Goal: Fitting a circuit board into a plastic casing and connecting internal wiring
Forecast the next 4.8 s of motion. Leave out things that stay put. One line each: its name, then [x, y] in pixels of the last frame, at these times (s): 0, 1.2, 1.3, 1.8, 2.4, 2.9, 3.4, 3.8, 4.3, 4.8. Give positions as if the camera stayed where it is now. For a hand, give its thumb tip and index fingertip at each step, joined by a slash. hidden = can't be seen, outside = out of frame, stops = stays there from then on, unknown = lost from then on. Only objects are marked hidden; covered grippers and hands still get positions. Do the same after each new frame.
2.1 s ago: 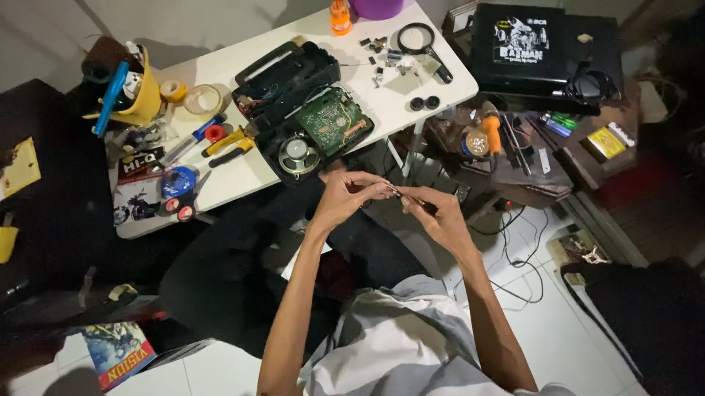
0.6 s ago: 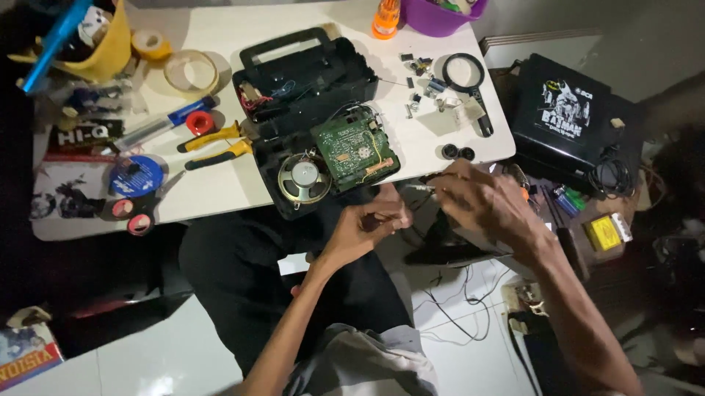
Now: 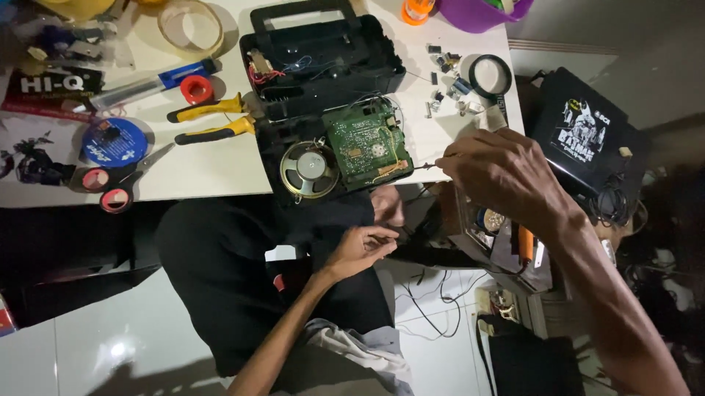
small screwdriver: [434, 165] [421, 163] [421, 163] [418, 165] [416, 169] [415, 164] stops
left hand: [394, 247]/[397, 238] [388, 179]/[377, 170] [386, 180]/[376, 170] [384, 177]/[376, 169] [387, 176]/[374, 170] [387, 180]/[373, 168] [380, 181]/[375, 164] [378, 173]/[375, 159] [383, 177]/[377, 158] [382, 181]/[376, 157]
right hand: [454, 160]/[463, 170] [446, 165]/[446, 167] [446, 165]/[446, 167] [441, 163]/[445, 166] [437, 161]/[439, 163] [436, 164]/[438, 159] [423, 156]/[428, 146] [437, 151]/[432, 152] [430, 168]/[427, 141] [417, 158]/[428, 144]

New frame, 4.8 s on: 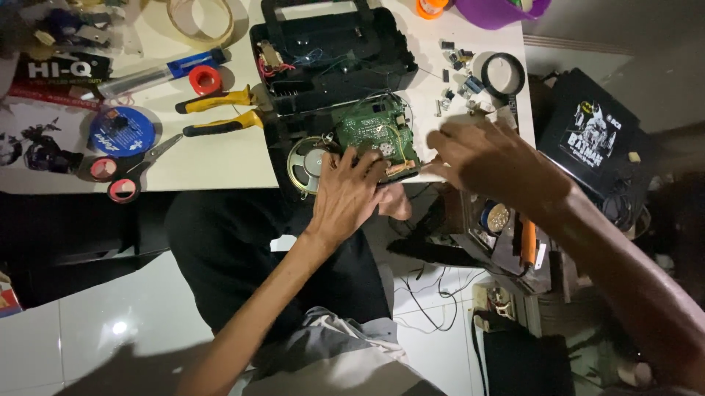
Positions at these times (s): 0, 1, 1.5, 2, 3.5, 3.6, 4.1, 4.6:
small screwdriver: [426, 165] [426, 163] [426, 163] [460, 182] [426, 215] [424, 218] [430, 241] [433, 240]
left hand: [392, 181]/[388, 155] [394, 181]/[389, 157] [386, 183]/[389, 158] [375, 199]/[367, 168] [258, 271]/[250, 284] [274, 279]/[269, 304] [296, 243]/[297, 234] [423, 259]/[415, 266]
right hand: [432, 159]/[443, 146] [453, 154]/[454, 154] [431, 166]/[450, 171] [458, 199]/[453, 189] [421, 231]/[407, 208] [420, 236]/[405, 214] [422, 254]/[414, 233] [429, 253]/[433, 229]

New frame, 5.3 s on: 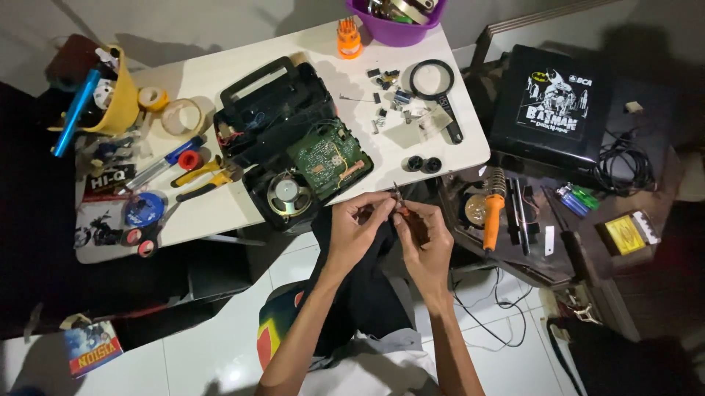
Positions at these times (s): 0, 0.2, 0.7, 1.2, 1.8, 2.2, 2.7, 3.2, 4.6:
small screwdriver: [400, 204] [402, 199] [395, 185] [394, 191] [388, 197] [390, 194] [362, 195] [361, 193] [324, 84]
black plastic casing half with handle: [274, 112] [274, 112] [274, 112] [274, 112] [274, 112] [274, 112] [274, 112] [274, 112] [301, 120]
left hand: [389, 202]/[395, 198] [392, 194]/[399, 186] [390, 185]/[391, 176] [390, 191]/[391, 186] [382, 199]/[384, 196] [369, 195]/[369, 189] [353, 182]/[355, 178] [350, 185]/[351, 179] [280, 107]/[275, 105]
right hand: [400, 219]/[405, 205] [398, 210]/[403, 200] [397, 199]/[394, 190] [400, 195]/[397, 184] [392, 207]/[393, 195] [392, 201]/[389, 192] [368, 199]/[362, 190] [364, 198]/[356, 189] [330, 91]/[324, 83]

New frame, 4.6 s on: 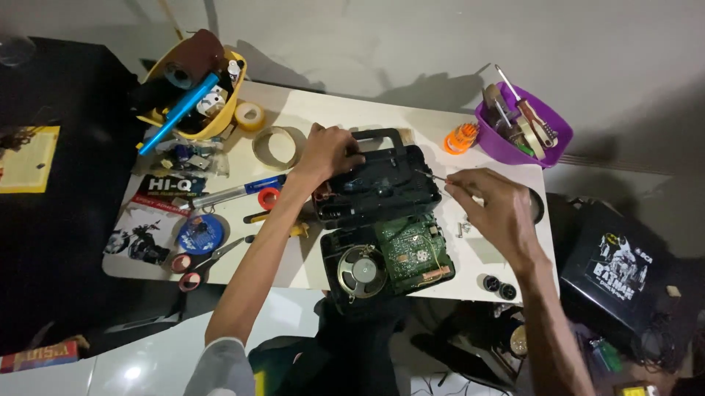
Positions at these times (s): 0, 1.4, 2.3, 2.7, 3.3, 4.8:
small screwdriver: [447, 181] [426, 155] [420, 153] [421, 152] [422, 152] [409, 155]
right hand: [449, 190]/[448, 181] [422, 161]/[420, 152] [416, 158]/[417, 153] [419, 157]/[417, 150] [412, 153]/[412, 150] [418, 160]/[418, 148]

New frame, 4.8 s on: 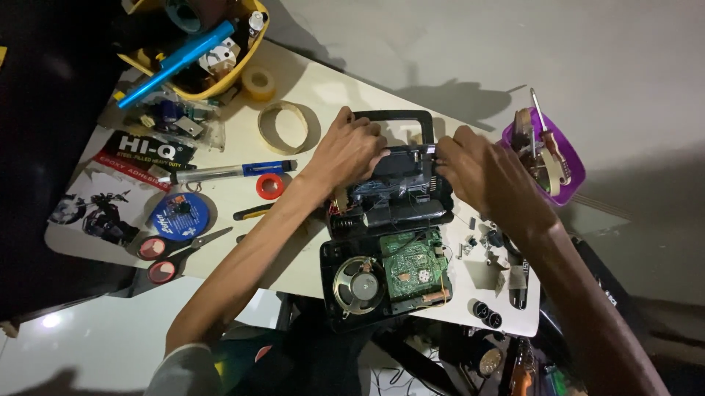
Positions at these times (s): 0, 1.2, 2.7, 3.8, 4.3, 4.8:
right hand: [447, 169]/[448, 156] [438, 166]/[450, 157] [434, 162]/[447, 157] stops

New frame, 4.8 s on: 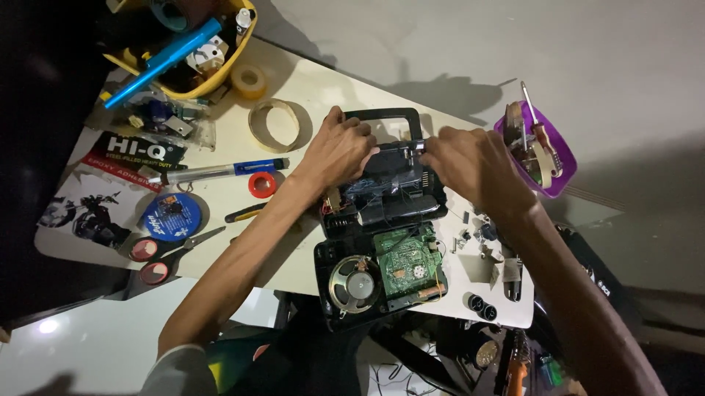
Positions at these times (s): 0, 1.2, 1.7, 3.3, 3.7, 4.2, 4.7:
left hand: [363, 149]/[366, 146] [363, 150]/[368, 147] [367, 149]/[366, 148] [364, 149]/[363, 150] [360, 148]/[358, 149] [394, 160]/[399, 152] [399, 163]/[398, 153]
right hand: [429, 156]/[441, 158] [427, 158]/[445, 158] [434, 156]/[447, 151] [429, 155]/[433, 150] [427, 154]/[427, 152] stops

